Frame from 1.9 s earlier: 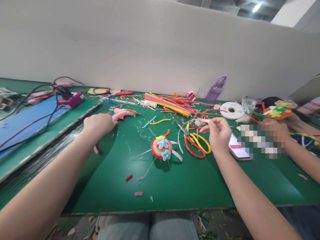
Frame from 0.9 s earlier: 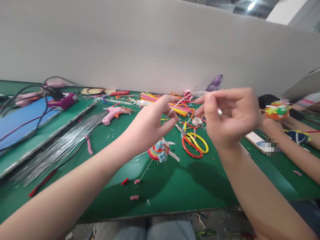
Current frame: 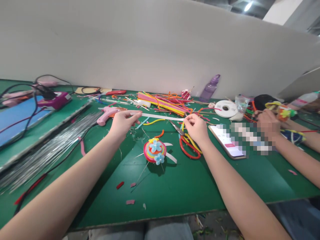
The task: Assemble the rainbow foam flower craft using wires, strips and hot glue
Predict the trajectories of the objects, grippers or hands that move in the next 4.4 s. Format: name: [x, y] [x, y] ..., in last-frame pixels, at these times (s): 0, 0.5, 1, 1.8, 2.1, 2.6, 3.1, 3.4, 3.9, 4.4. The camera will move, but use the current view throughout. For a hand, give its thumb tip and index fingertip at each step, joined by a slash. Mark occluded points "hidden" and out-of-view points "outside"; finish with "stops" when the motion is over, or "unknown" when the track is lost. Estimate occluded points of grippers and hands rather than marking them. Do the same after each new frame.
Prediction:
red and yellow scissors: [186, 141] [186, 141] [186, 141] [185, 140] [186, 140] [191, 127] [187, 120] [183, 120] [183, 105] [176, 108]
long white strip: [162, 117] [166, 121] [164, 116] [152, 125] [152, 125] [151, 125] [150, 119] [154, 117] [150, 120] [152, 122]
left hand: [143, 114]/[142, 115] [146, 121]/[144, 121] [142, 119]/[141, 119] [131, 128]/[129, 129] [131, 128]/[129, 129] [130, 127]/[129, 130] [133, 122]/[132, 123] [133, 104]/[135, 103] [139, 96]/[142, 97] [144, 97]/[145, 99]
right hand: [185, 120]/[186, 123] [188, 120]/[189, 122] [190, 117]/[191, 119] [185, 142]/[192, 139] [190, 145]/[194, 143] [191, 131]/[195, 130] [181, 122]/[184, 121] [176, 127]/[184, 122] [182, 115]/[183, 103] [176, 116]/[174, 106]

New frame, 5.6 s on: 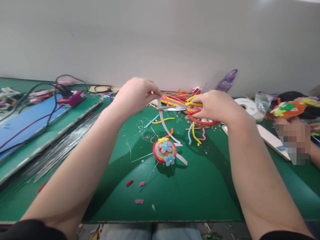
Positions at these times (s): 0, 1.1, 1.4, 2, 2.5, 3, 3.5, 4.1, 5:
red and yellow scissors: [191, 109] [191, 108] [191, 108] [197, 123] [188, 133] [190, 137] stops
long white strip: [164, 125] [166, 125] [168, 132] stops
short white strip: hidden hidden [158, 103] [167, 136] [178, 175] [174, 174] [174, 166] [174, 177] [176, 172]
left hand: [160, 96]/[161, 98] [157, 99]/[155, 99] [157, 98]/[155, 99] [153, 96]/[156, 96] [174, 200]/[173, 196] [169, 187]/[166, 192] [163, 195]/[176, 183] [179, 187]/[176, 197] [133, 173]/[138, 169]
right hand: [190, 115]/[190, 108] [192, 114]/[192, 108] [193, 113]/[194, 107] [193, 124]/[199, 125] [186, 135]/[188, 133] [188, 133]/[190, 132] [171, 169]/[170, 174] [179, 189]/[178, 188] [181, 178]/[185, 180]

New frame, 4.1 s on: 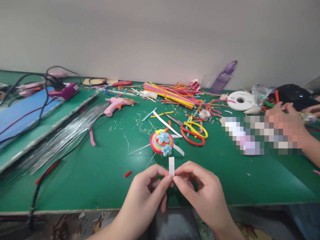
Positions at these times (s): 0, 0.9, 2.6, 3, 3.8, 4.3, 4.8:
short white strip: [171, 167] [174, 162] [171, 105] [159, 101] [157, 110] stops
left hand: [176, 175]/[173, 185] [130, 164]/[135, 160] [94, 74]/[91, 77] [118, 102]/[108, 103] [124, 110]/[110, 109] [119, 108]/[110, 113] [121, 108]/[114, 113]
right hand: [176, 177]/[175, 177] [178, 168]/[182, 170] [178, 108]/[177, 106] [162, 103]/[163, 101] [160, 112]/[161, 109] stops

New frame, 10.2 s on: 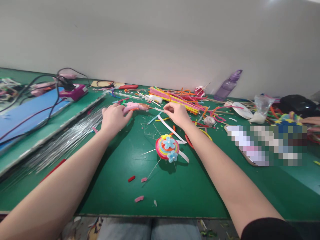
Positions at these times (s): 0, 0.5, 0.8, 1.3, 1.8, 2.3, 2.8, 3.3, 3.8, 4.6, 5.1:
short white strip: [159, 110] [159, 109] [159, 109] [160, 107] [162, 102] [166, 95] [159, 88] [150, 163] [174, 186] [175, 189] [173, 190]
left hand: [131, 112]/[126, 117] [131, 112]/[126, 117] [131, 112]/[126, 117] [132, 112]/[126, 116] [130, 113]/[123, 113] [130, 109]/[122, 110] [118, 99]/[114, 89] [77, 98]/[53, 64] [179, 215]/[180, 215] [178, 192]/[178, 201] [177, 190]/[173, 203]
right hand: [165, 112]/[163, 110] [164, 112]/[163, 111] [164, 112]/[163, 110] [165, 109]/[164, 108] [167, 106]/[166, 104] [171, 99]/[170, 97] [170, 94]/[164, 93] [165, 183]/[156, 176] [195, 221]/[179, 205] [190, 229]/[176, 213] [193, 210]/[183, 200]

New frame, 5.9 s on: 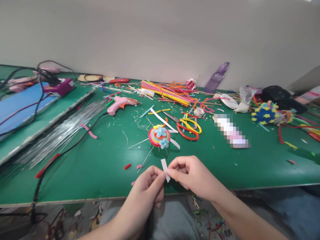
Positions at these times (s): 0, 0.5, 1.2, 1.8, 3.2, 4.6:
short white strip: [166, 170] [170, 161] [168, 157] [169, 159] [168, 156] [168, 154]
left hand: [168, 170]/[165, 181] [156, 151]/[154, 165] [161, 127]/[164, 122] [163, 129]/[164, 124] [162, 130]/[165, 130] [163, 132]/[165, 126]
right hand: [167, 171]/[168, 176] [171, 161]/[173, 167] [169, 157]/[171, 162] [170, 157]/[172, 165] [167, 155]/[169, 162] [172, 155]/[172, 149]

